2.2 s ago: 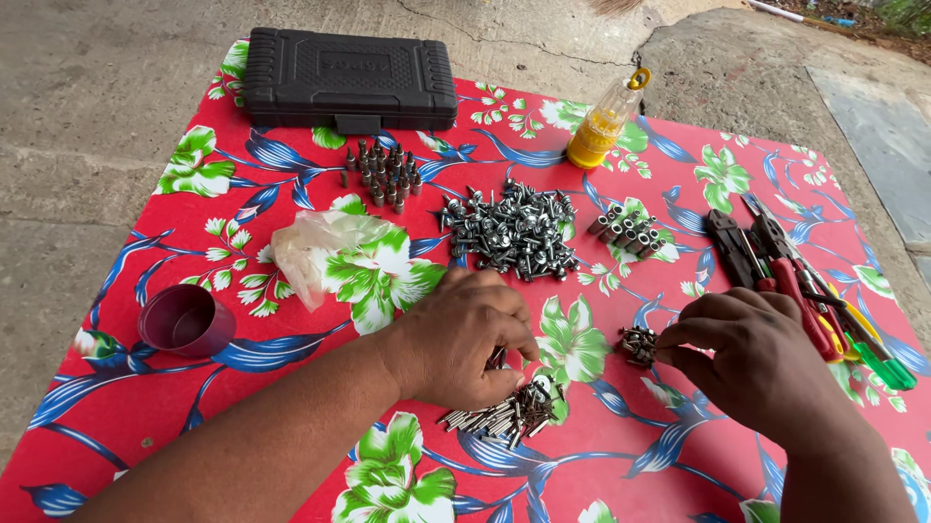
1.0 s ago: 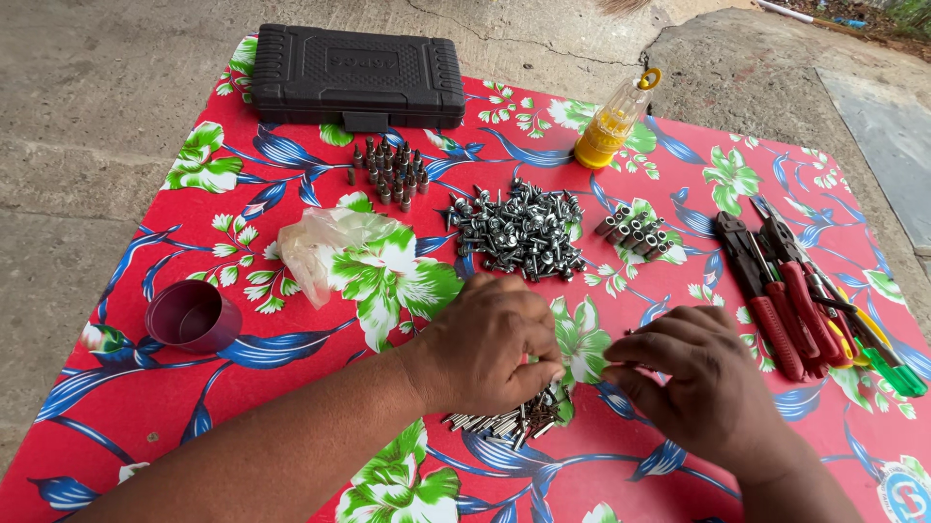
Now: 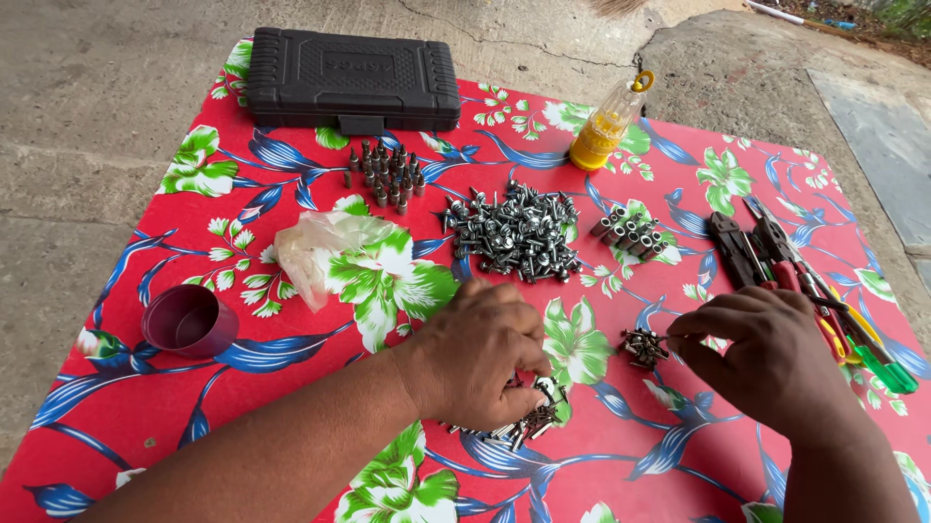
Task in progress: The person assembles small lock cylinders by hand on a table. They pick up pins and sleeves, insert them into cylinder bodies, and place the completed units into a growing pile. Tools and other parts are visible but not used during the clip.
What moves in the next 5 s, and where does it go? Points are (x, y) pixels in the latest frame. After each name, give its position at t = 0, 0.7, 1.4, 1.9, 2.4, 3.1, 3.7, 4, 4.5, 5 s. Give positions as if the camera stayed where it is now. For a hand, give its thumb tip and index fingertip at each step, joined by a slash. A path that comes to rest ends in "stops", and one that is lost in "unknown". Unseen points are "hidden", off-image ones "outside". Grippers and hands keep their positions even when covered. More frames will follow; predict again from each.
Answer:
small dark metal pin: hidden hidden (550, 380) (580, 372) (666, 351) hidden hidden hidden hidden hidden
left hand: (532, 403)/(529, 381) (530, 396)/(523, 390) (544, 384)/(536, 378) (553, 376)/(557, 365) (522, 378)/(534, 380) (521, 354)/(537, 354) (495, 364)/(510, 364) (486, 420)/(510, 397) (515, 403)/(514, 390) (497, 414)/(512, 397)
right hand: (681, 347)/(685, 336) (672, 360)/(672, 350) (619, 380)/(621, 362) (590, 383)/(596, 368) (677, 357)/(677, 339) (688, 344)/(687, 335) (585, 409)/(571, 388) (543, 434)/(532, 414) (589, 402)/(597, 378) (578, 402)/(585, 387)

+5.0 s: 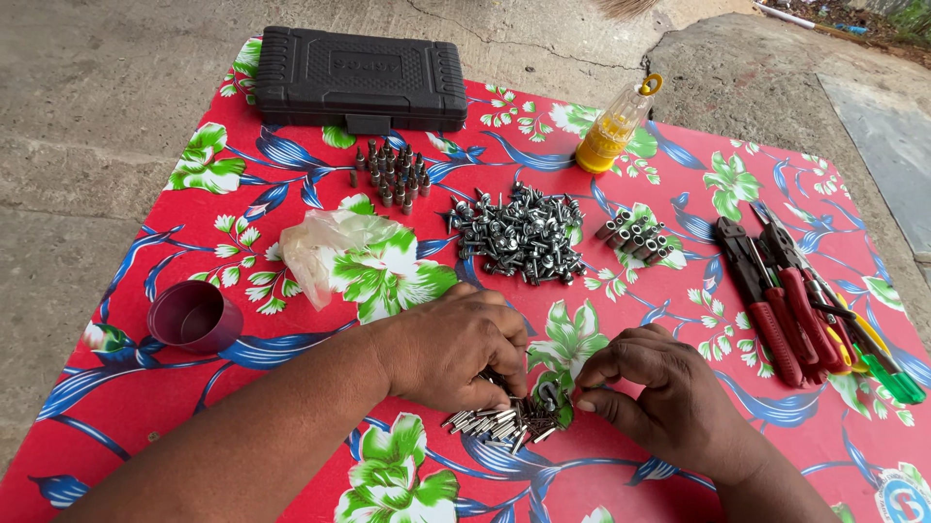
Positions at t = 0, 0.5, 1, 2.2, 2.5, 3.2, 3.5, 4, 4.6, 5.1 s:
small dark metal pin: (515, 398) (552, 382) (659, 330) (675, 348) hidden hidden hidden hidden hidden hidden
small dark metal pin: hidden hidden hidden hidden hidden (513, 359) (525, 362) (569, 371) (676, 360) (667, 349)
left hand: (499, 416)/(514, 399) (553, 379)/(543, 368) (537, 348)/(533, 341) (527, 353)/(517, 343) (515, 346)/(518, 340) (507, 363)/(510, 354) (520, 362)/(517, 347) (569, 378)/(546, 365) (516, 373)/(506, 361) (507, 354)/(513, 352)
right hand: (581, 404)/(587, 389) (553, 402)/(567, 378) (672, 347)/(665, 317) (682, 339)/(688, 342) (683, 333)/(691, 340) (660, 338)/(668, 330) (631, 356)/(631, 343) (574, 387)/(583, 367) (696, 365)/(690, 360) (683, 350)/(683, 333)

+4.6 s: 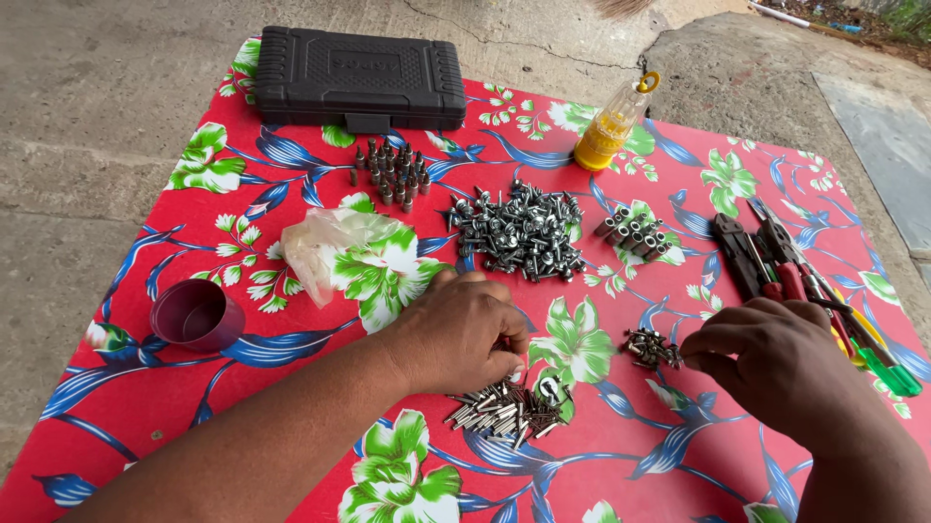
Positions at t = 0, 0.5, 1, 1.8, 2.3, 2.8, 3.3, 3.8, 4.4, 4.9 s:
small dark metal pin: hidden hidden (521, 369) (594, 354) (661, 359) hidden hidden hidden hidden hidden
small dark metal pin: hidden hidden hidden hidden hidden (487, 335) (481, 360) (514, 356) (619, 350) (666, 361)
left hand: (517, 370)/(507, 358) (508, 351)/(514, 349) (514, 372)/(511, 365) (555, 365)/(549, 351) (495, 350)/(518, 346) (467, 328)/(473, 327) (471, 367)/(477, 357) (504, 362)/(493, 353) (563, 359)/(562, 351) (513, 338)/(519, 329)
right hand: (697, 361)/(691, 356) (683, 346)/(684, 329) (631, 372)/(629, 350) (602, 367)/(603, 356) (678, 368)/(673, 360) (678, 360)/(673, 352) (661, 368)/(659, 358) (635, 369)/(640, 356) (627, 358)/(630, 349) (684, 372)/(676, 363)

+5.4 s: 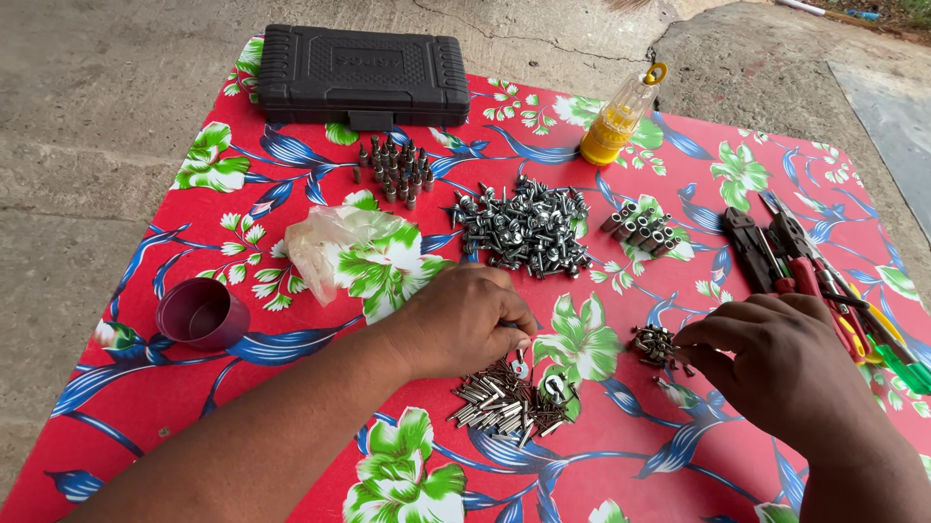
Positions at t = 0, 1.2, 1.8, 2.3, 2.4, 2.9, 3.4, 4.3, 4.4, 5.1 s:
small dark metal pin: hidden hidden hidden (602, 370) (621, 356) (680, 358) hidden hidden hidden hidden
left hand: (526, 342)/(525, 334) (551, 394)/(545, 383) (557, 380)/(547, 386) (597, 376)/(590, 364) (596, 369)/(595, 345) (555, 363)/(550, 361) (562, 363)/(560, 355) (544, 406)/(531, 386) (546, 407)/(529, 388) (597, 368)/(573, 362)
right hand: (691, 357)/(689, 351) (666, 370)/(664, 359) (628, 384)/(631, 362) (609, 380)/(619, 361) (635, 368)/(635, 349) (706, 369)/(692, 356) (645, 385)/(630, 366) (660, 364)/(650, 346) (648, 370)/(643, 354) (608, 395)/(606, 377)

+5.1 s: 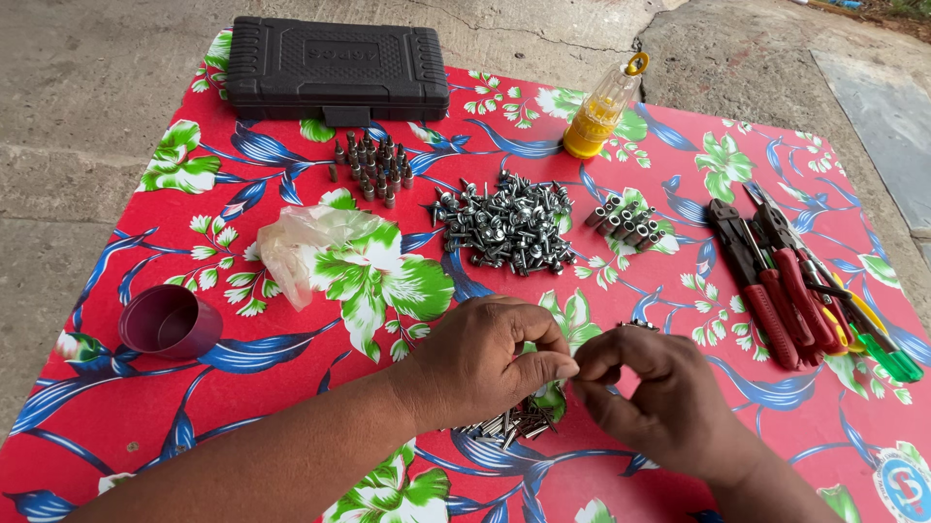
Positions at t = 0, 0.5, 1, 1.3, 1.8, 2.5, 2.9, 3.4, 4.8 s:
small dark metal pin: (572, 373) (664, 353) (647, 360) hidden hidden hidden hidden hidden hidden
left hand: (577, 368)/(554, 361) (535, 367)/(521, 357) (518, 407)/(522, 402) (511, 428)/(520, 419) (501, 407)/(501, 397) (519, 388)/(538, 371) (516, 367)/(522, 361) (516, 392)/(517, 392) (522, 415)/(538, 414)
right hand: (591, 393)/(587, 375) (678, 360)/(675, 348) (656, 372)/(657, 357) (640, 377)/(643, 361) (569, 407)/(556, 383) (658, 370)/(658, 352) (589, 414)/(576, 396) (581, 426)/(558, 410) (572, 397)/(561, 376)

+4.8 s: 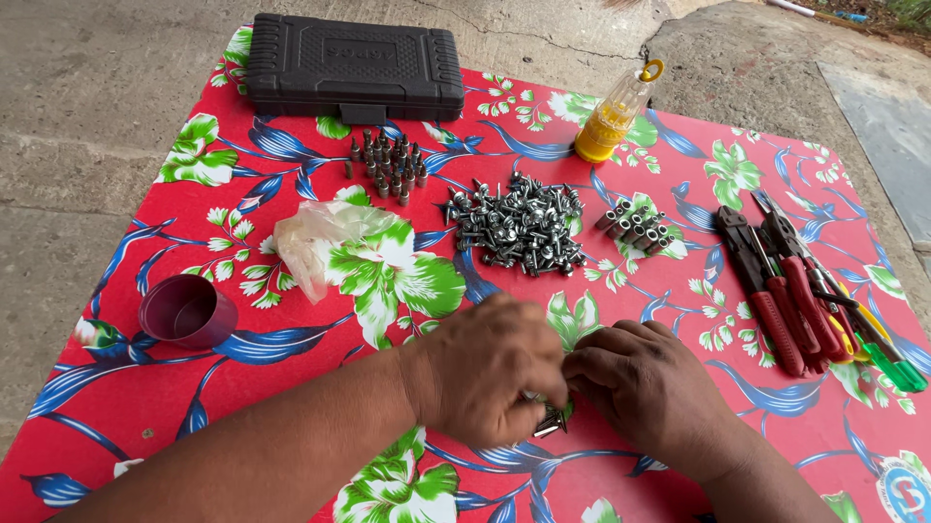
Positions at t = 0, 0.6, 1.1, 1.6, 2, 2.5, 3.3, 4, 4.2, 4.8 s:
small dark metal pin: hidden hidden hidden hidden (590, 373) (667, 346) hidden hidden hidden hidden
left hand: (532, 412)/(549, 411) (543, 420)/(533, 417) (548, 419)/(524, 415) (571, 413)/(558, 403) (586, 364)/(574, 363) (560, 354)/(558, 348) (513, 365)/(508, 353) stops
right hand: (581, 396)/(571, 375) (582, 397)/(574, 378) (595, 390)/(577, 373) (604, 385)/(594, 364) (587, 377)/(604, 366) (680, 355)/(681, 341) (652, 374)/(648, 344) (589, 413)/(538, 378) (588, 417)/(540, 385) (593, 399)/(559, 371)

